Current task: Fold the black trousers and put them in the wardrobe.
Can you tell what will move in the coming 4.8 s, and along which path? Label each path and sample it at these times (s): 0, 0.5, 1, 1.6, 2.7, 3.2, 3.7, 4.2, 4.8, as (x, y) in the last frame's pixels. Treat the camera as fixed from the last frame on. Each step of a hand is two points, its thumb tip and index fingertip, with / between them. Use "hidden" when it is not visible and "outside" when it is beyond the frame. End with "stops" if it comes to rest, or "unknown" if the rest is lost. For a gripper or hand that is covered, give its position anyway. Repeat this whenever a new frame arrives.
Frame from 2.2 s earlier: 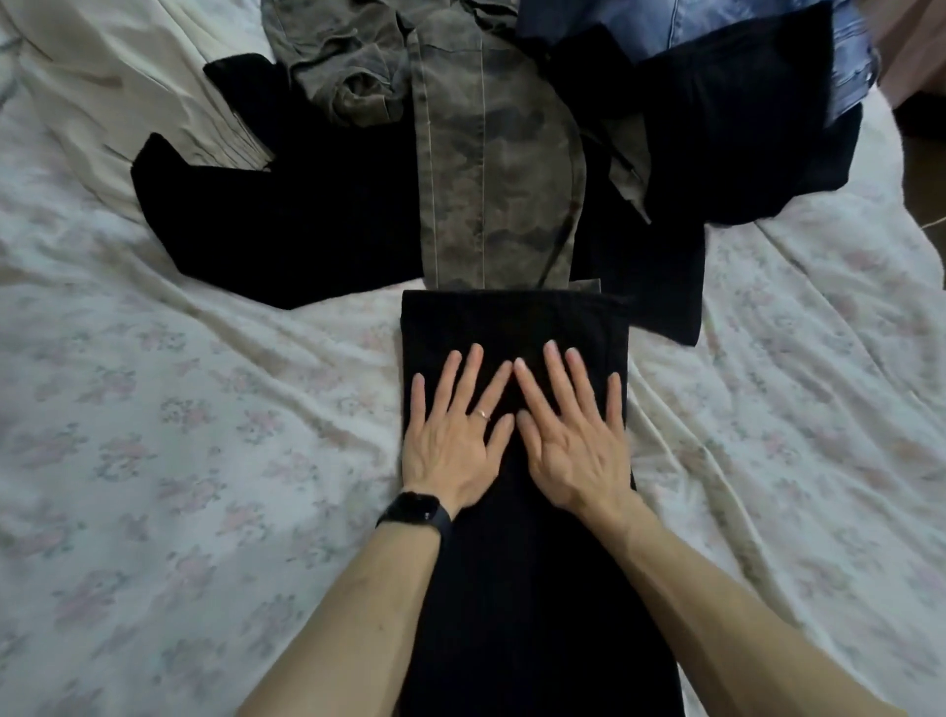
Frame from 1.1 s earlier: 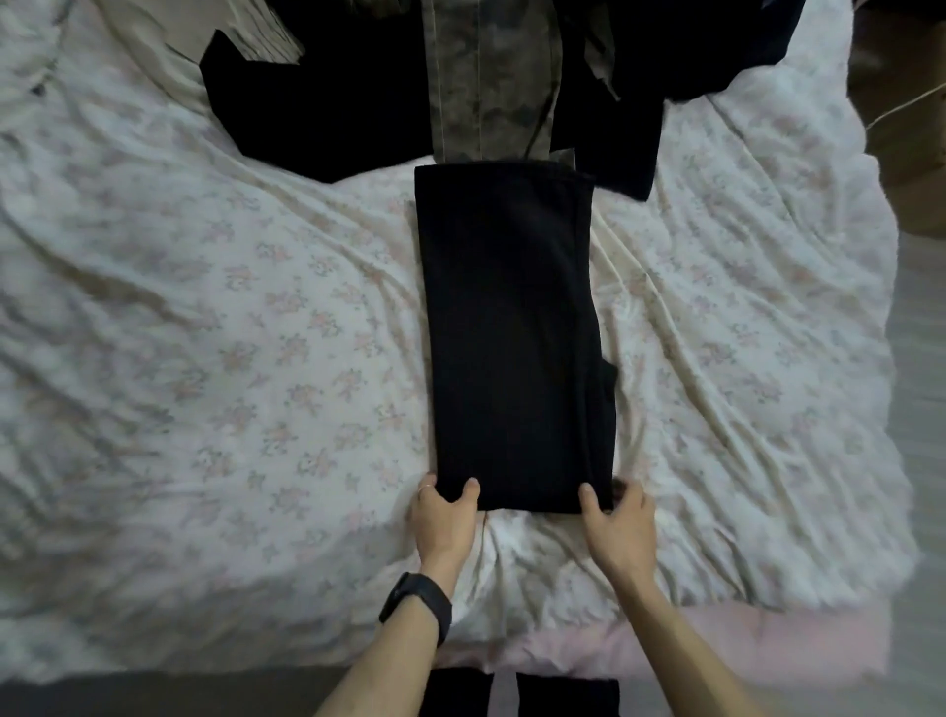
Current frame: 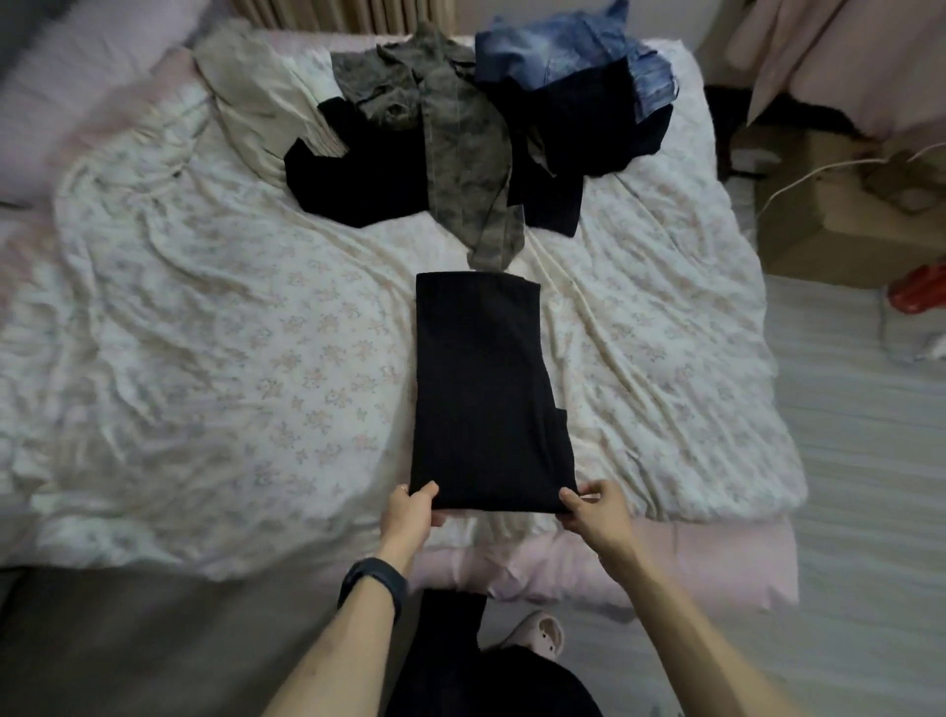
black trousers: (485, 392) (489, 428) (484, 389) (485, 391) (498, 388) (497, 360) (490, 375) (476, 355) (216, 655)
left hand: (432, 480)/(409, 485) (429, 485)/(444, 479) (430, 324)/(422, 341) (483, 372)/(480, 339) (493, 355)/(482, 334) (447, 356)/(447, 336) (441, 397)/(436, 361) (421, 390)/(394, 334) outside
right hand: (562, 493)/(575, 499) (583, 479)/(569, 476) (532, 329)/(537, 339) (490, 364)/(498, 335) (500, 439)/(527, 453) (546, 367)/(571, 354) (537, 402)/(554, 341) (543, 378)/(544, 306) (367, 468)/(215, 361)

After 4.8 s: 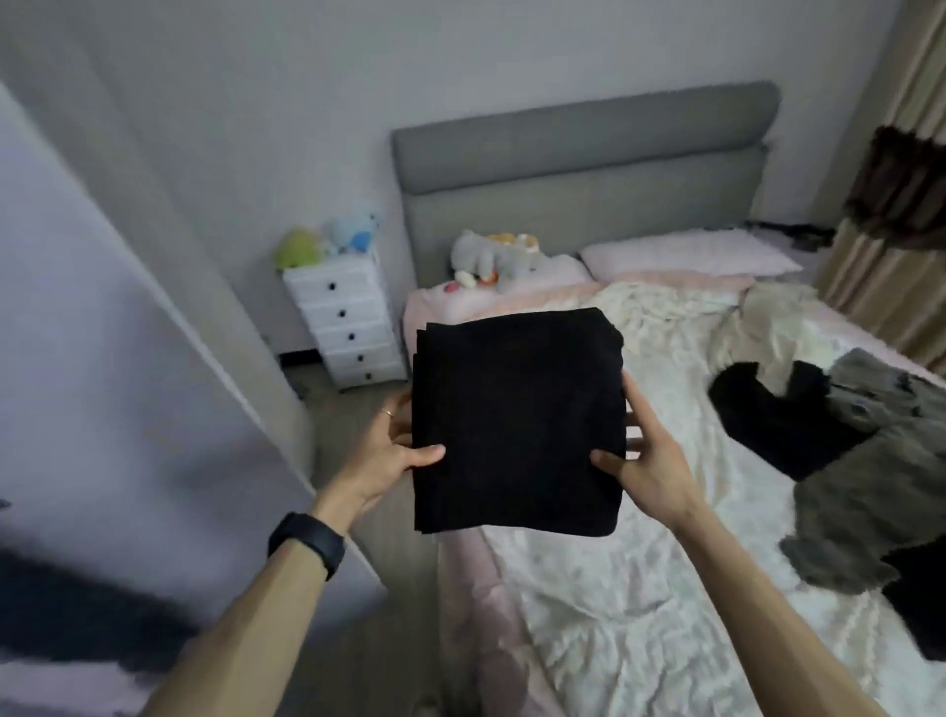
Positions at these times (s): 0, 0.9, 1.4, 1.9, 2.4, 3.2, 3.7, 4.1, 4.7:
black trousers: (517, 423) outside outside outside outside outside outside outside outside
right hand: (599, 454)/(620, 367) outside outside outside outside outside outside outside outside

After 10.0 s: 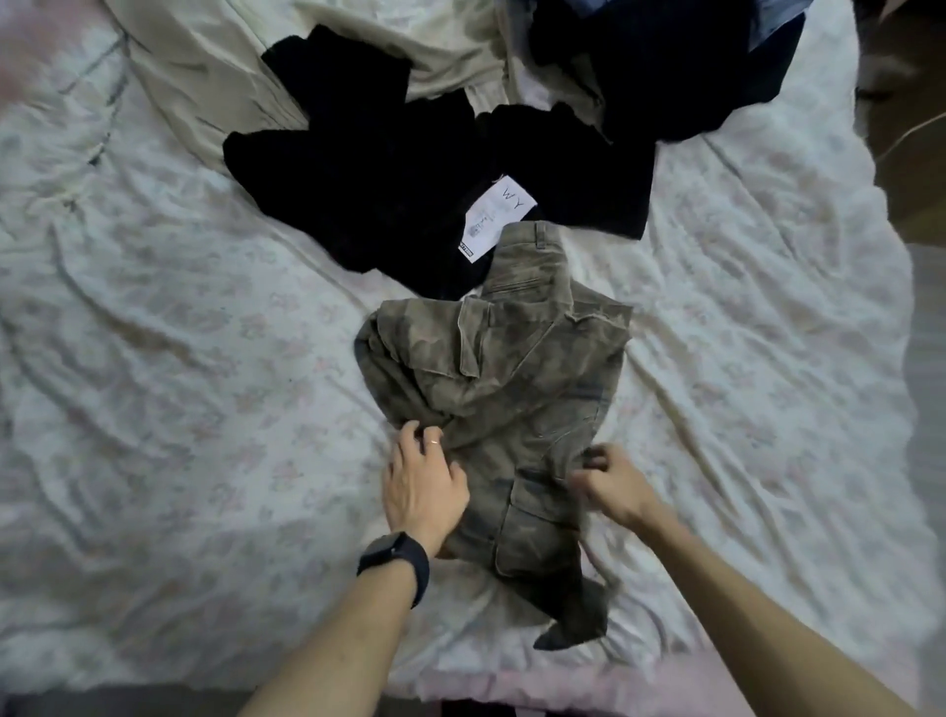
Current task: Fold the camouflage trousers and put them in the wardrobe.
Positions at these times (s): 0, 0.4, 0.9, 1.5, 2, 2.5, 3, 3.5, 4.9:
camouflage cargo trousers: (503, 421) (517, 417) (552, 339) (786, 180) outside hidden hidden hidden (627, 556)
left hand: (456, 461)/(440, 433) (577, 322)/(561, 260) (396, 225)/(395, 131) unknown
right hand: (570, 486)/(581, 472) (607, 337)/(615, 359) (697, 270)/(712, 273) unknown

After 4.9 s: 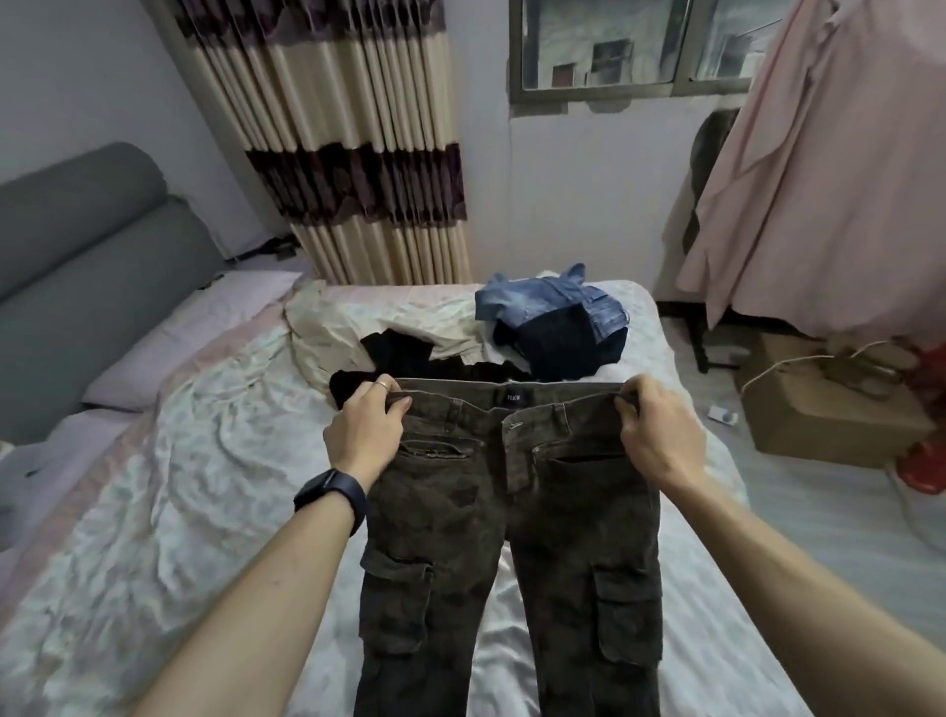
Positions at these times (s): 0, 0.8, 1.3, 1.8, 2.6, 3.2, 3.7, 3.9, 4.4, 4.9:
camouflage cargo trousers: (514, 532) (526, 579) (526, 579) (506, 563) (514, 564) (472, 586) (496, 577) (480, 563) (471, 589) (450, 596)
left hand: (405, 390)/(397, 392) (501, 492)/(499, 467) (512, 527)/(505, 503) outside outside outside outside outside (427, 505)/(413, 498) (442, 466)/(437, 465)
right hand: (623, 398)/(627, 396) (515, 493)/(519, 471) (585, 536)/(601, 513) (632, 631)/(643, 646) (612, 605)/(617, 608) (441, 612)/(444, 611) (386, 598)/(402, 601) (393, 584)/(411, 592) (486, 491)/(500, 494) (507, 525)/(505, 538)

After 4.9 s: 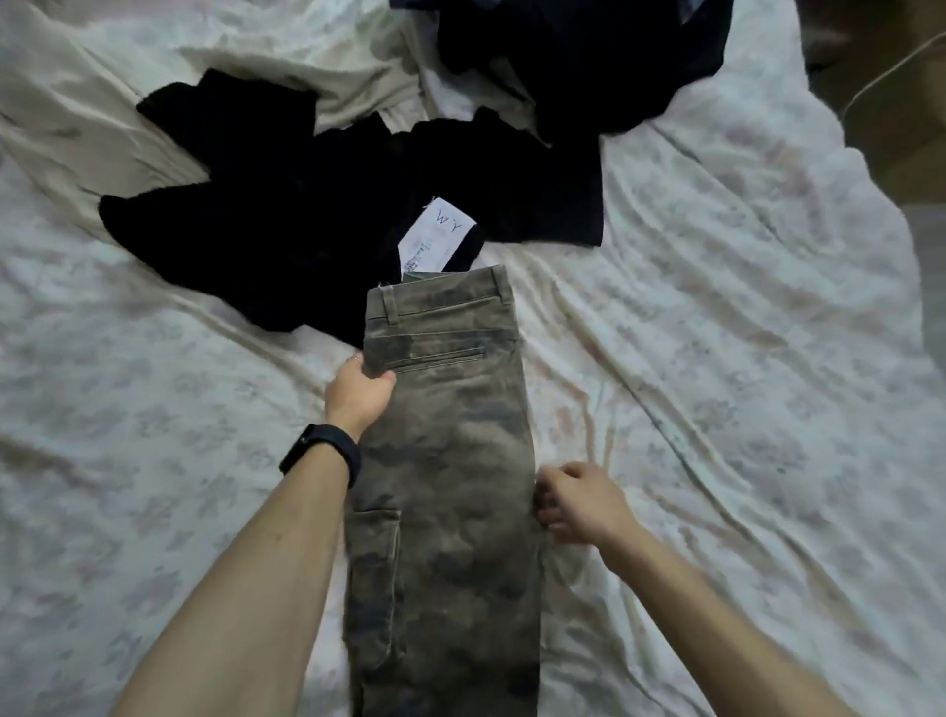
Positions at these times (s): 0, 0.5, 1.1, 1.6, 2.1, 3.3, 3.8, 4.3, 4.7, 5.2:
camouflage cargo trousers: (451, 510) (457, 526) (499, 538) (499, 509) (492, 471) (478, 546) outside outside outside hidden
left hand: (393, 371)/(384, 364) (376, 357)/(378, 372) (415, 346)/(423, 350) (440, 316)/(449, 337) (441, 294)/(436, 312) outside outside outside outside outside
right hand: (540, 471)/(540, 496) (560, 484)/(564, 528) (620, 501)/(612, 546) (524, 302)/(554, 317) (546, 264)/(559, 284) outside outside outside outside outside

